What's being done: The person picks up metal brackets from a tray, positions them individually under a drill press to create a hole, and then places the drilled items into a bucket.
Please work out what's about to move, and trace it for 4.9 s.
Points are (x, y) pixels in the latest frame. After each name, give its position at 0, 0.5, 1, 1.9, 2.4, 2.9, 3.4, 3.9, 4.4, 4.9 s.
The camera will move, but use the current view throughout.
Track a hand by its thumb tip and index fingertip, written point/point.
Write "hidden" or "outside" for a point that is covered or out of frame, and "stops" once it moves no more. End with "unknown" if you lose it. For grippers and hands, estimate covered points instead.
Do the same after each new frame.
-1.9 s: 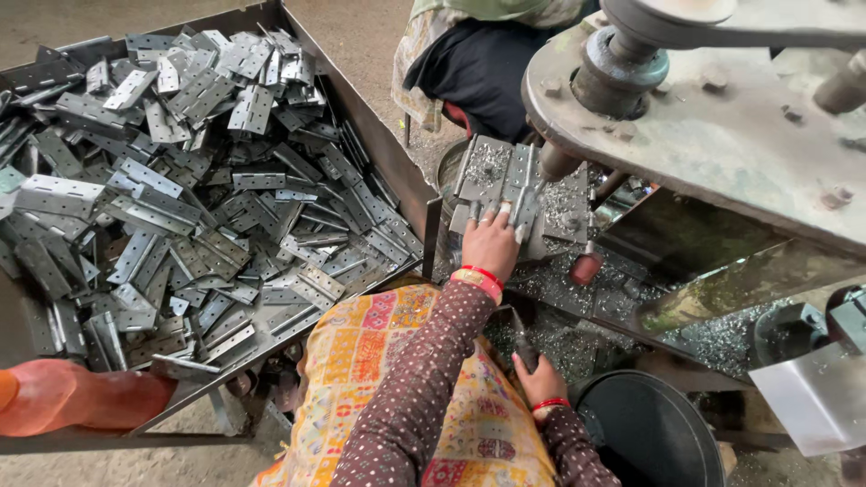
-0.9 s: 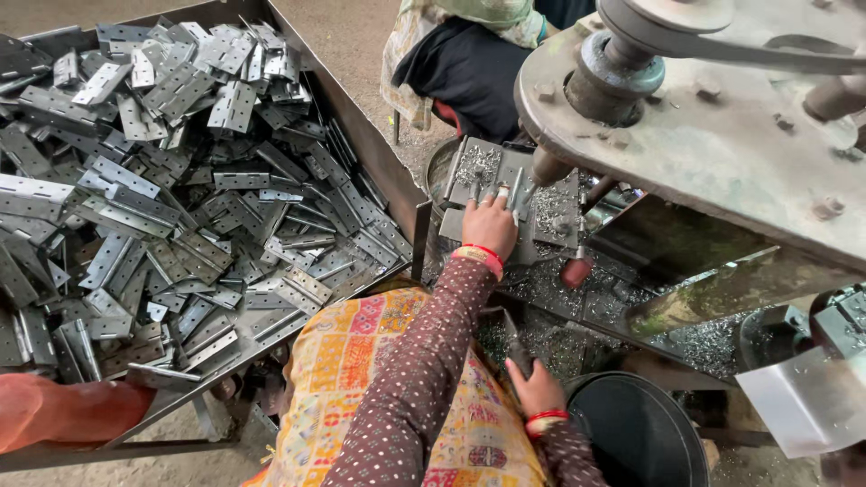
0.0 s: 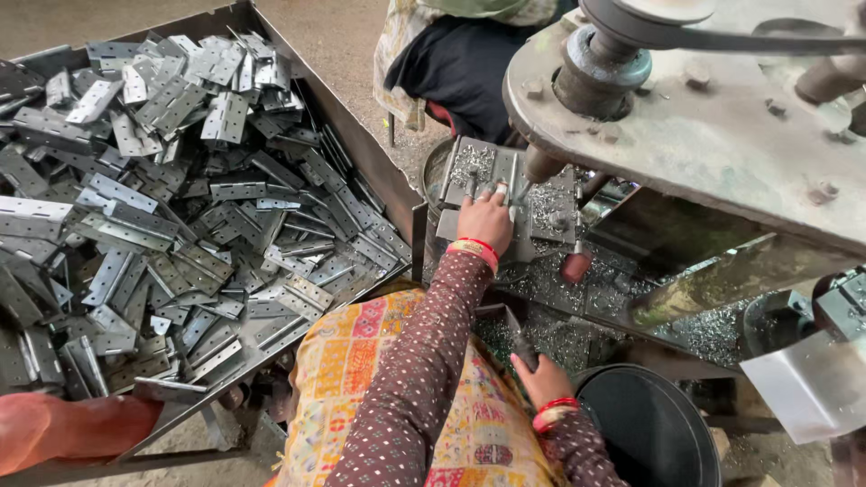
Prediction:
drill press lever with black grip: (524, 350) (529, 332) (528, 338) (523, 339) (514, 350) (514, 350) (525, 343) (527, 328) (513, 353) (523, 356)
steel hinge bracket: (511, 181) (520, 258) (510, 231) (499, 207) (501, 208) (506, 195) (510, 192) (505, 189) (506, 188) (516, 183)
left hand: (506, 214)/(503, 215) (516, 281)/(518, 266) (503, 252)/(500, 226) (502, 236)/(494, 224) (500, 244)/(492, 233) (501, 227)/(496, 221) (501, 224)/(498, 221) (497, 229)/(493, 222) (496, 233)/(493, 228) (509, 237)/(504, 232)
right hand: (514, 355)/(533, 364) (520, 346)/(540, 355) (516, 346)/(539, 354) (513, 350)/(534, 355) (502, 360)/(521, 365) (504, 354)/(524, 360) (515, 359)/(537, 364) (514, 341)/(535, 346) (503, 360)/(521, 366) (511, 364)/(532, 370)

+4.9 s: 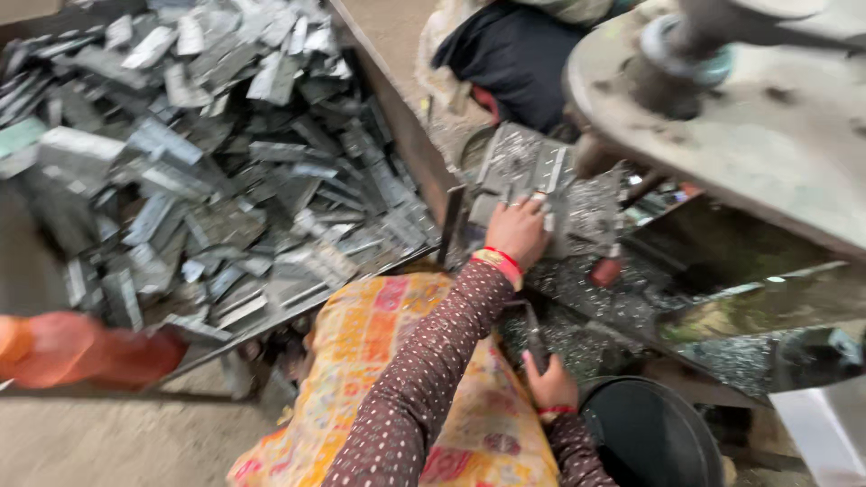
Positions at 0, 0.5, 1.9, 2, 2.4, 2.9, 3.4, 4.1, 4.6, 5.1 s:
drill press lever with black grip: (537, 349) (557, 335) (551, 336) (552, 335) (553, 339) (553, 339) (549, 339) (550, 343) (542, 351) (539, 354)
steel hinge bracket: (556, 173) (554, 173) (554, 173) (554, 173) (554, 173) (554, 173) (554, 173) (560, 159) (564, 151) hidden
steel hinge bracket: (329, 261) (318, 254) (523, 232) (531, 228) (541, 222) (533, 229) (546, 220) (554, 202) (558, 196) (561, 185)
left hand: (544, 227)/(539, 222) (342, 255)/(331, 251) (503, 237)/(501, 200) (510, 248)/(505, 203) (509, 250)/(522, 231) (512, 255)/(504, 227) (543, 243)/(534, 232) (541, 229)/(539, 226) (544, 233)/(540, 224) (543, 217)/(542, 216)
right hand: (525, 355)/(545, 364) (545, 344)/(567, 358) (540, 347)/(561, 349) (541, 346)/(562, 351) (542, 348)/(559, 360) (540, 349)/(560, 353) (538, 350)/(557, 358) (538, 355)/(562, 364) (531, 356)/(549, 366) (526, 358)/(543, 368)

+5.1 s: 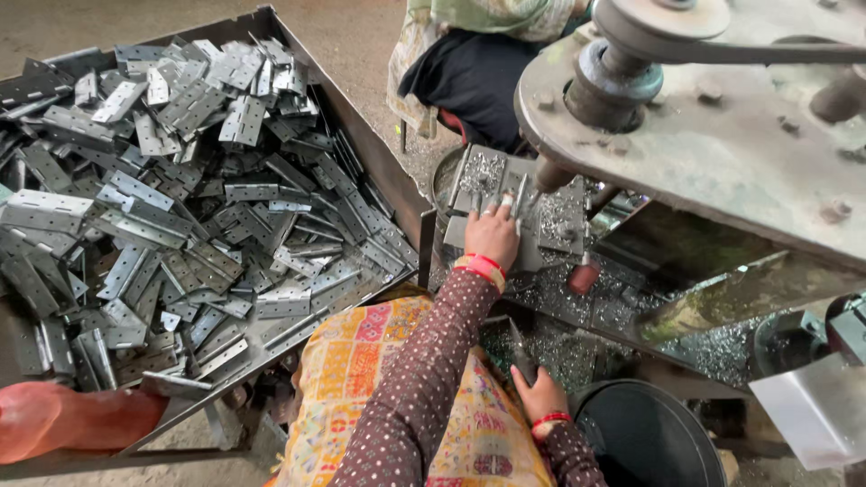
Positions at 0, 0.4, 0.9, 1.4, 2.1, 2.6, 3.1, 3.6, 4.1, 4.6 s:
drill press lever with black grip: (525, 364) (520, 361) (530, 349) (531, 345) (531, 345) (527, 358) (524, 359) (521, 360) (527, 352) (544, 354)
steel hinge bracket: (520, 198) (520, 181) (514, 232) (522, 225) (515, 222) (516, 217) (519, 210) (517, 196) (516, 190) (520, 187)
left hand: (511, 229)/(510, 228) (512, 215)/(509, 216) (512, 269)/(511, 253) (526, 249)/(527, 237) (513, 251)/(505, 238) (510, 250)/(507, 242) (518, 243)/(513, 238) (511, 229)/(508, 226) (511, 233)/(509, 232) (459, 283)/(459, 260)
right hand: (512, 368)/(531, 378) (509, 366)/(529, 372) (518, 357)/(541, 364) (520, 355)/(537, 363) (521, 355)/(546, 363) (514, 362)/(536, 370) (514, 367)/(533, 373) (510, 365)/(530, 373) (520, 365)/(541, 373) (531, 367)/(560, 381)

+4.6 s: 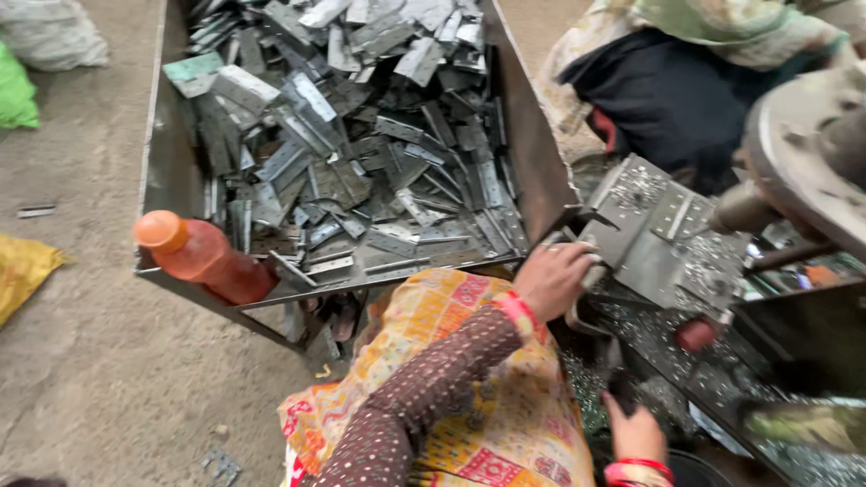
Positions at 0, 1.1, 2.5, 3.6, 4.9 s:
drill press lever with black grip: (621, 390) (648, 392) (622, 380) (604, 389) (620, 380)
steel hinge bracket: (679, 216) (679, 216) (679, 216) (705, 194) hidden
steel hinge bracket: hidden (430, 205) (663, 252) (673, 240) (685, 221)
left hand: (582, 284)/(591, 262) (438, 225)/(445, 213) (644, 280)/(640, 270) (647, 272)/(645, 265) (656, 256)/(649, 257)
right hand: (603, 396)/(626, 423) (629, 390)/(645, 415) (608, 386)/(628, 405) (589, 389)/(605, 408) (605, 390)/(614, 407)

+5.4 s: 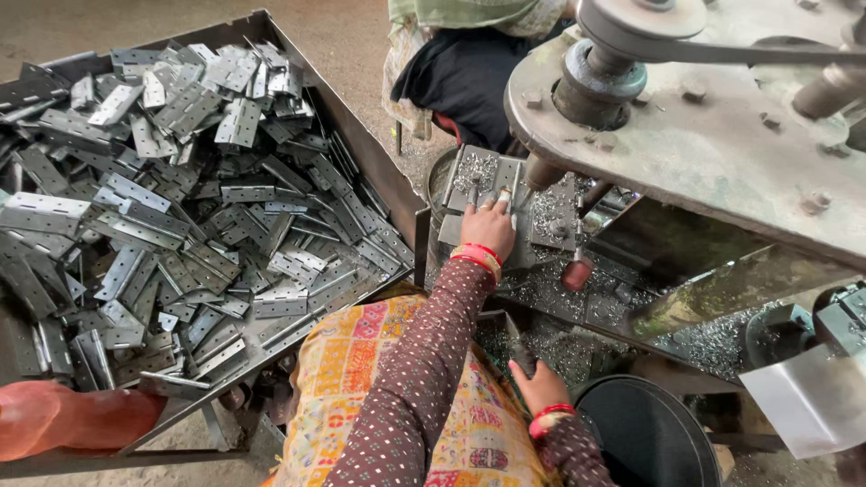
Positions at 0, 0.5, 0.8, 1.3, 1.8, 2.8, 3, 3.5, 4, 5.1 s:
drill press lever with black grip: (522, 357) (526, 340) (527, 342) (528, 345) (517, 360) (529, 346) (529, 346) (516, 362) (514, 362) (542, 346)
steel hinge bracket: (514, 187) (515, 261) (511, 223) (508, 240) (498, 211) (506, 219) (509, 221) (508, 208) (510, 196) (515, 189)
left hand: (507, 225)/(504, 225) (507, 285)/(508, 270) (527, 250)/(528, 235) (507, 275)/(499, 251) (495, 234)/(487, 226) (510, 244)/(486, 226) (515, 248)/(499, 244) (499, 239)/(496, 236) (500, 228)/(498, 225) (381, 258)/(374, 245)
right hand: (512, 363)/(529, 377) (514, 351)/(541, 361) (517, 351)/(535, 361) (515, 353)/(534, 353) (507, 368)/(528, 372) (518, 356)/(541, 366) (515, 355)/(542, 366) (506, 368)/(527, 373) (503, 366)/(524, 375) (532, 359)/(552, 374)

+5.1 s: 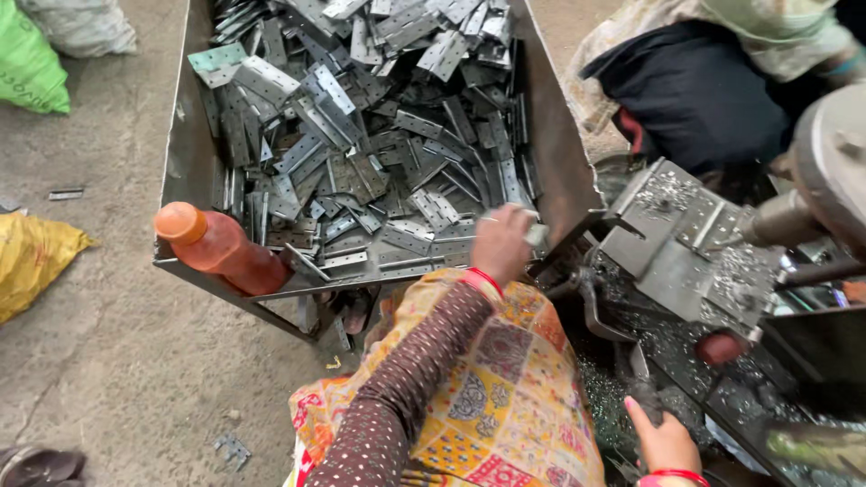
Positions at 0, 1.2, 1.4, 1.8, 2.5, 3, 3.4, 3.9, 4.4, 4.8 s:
drill press lever with black grip: (645, 396) (639, 399) (639, 397) (637, 398) (612, 397) (615, 402) (629, 392) (634, 391) (612, 396) (641, 394)
steel hinge bracket: (709, 225) (709, 225) (709, 225) (709, 225) (719, 213) (726, 208) (727, 197) hidden hidden hidden
steel hinge bracket: (436, 208) (596, 246) (700, 284) (700, 270) (694, 262) (703, 256) (709, 242) (711, 236) (715, 225) (693, 299)
left hand: (532, 235)/(531, 220) (574, 269)/(596, 261) (670, 321)/(692, 311) (668, 296)/(667, 285) (664, 289)/(661, 282) (675, 276)/(670, 272) (674, 269)/(669, 271) (673, 265)/(667, 267) (680, 254)/(676, 255) (664, 330)/(674, 308)
right hand: (630, 404)/(641, 428) (625, 402)/(641, 421) (623, 401)/(641, 422) (620, 400)/(640, 423) (598, 395)/(622, 413) (602, 406)/(617, 421) (615, 403)/(634, 415) (617, 399)/(643, 424) (602, 398)/(617, 410) (623, 398)/(641, 408)

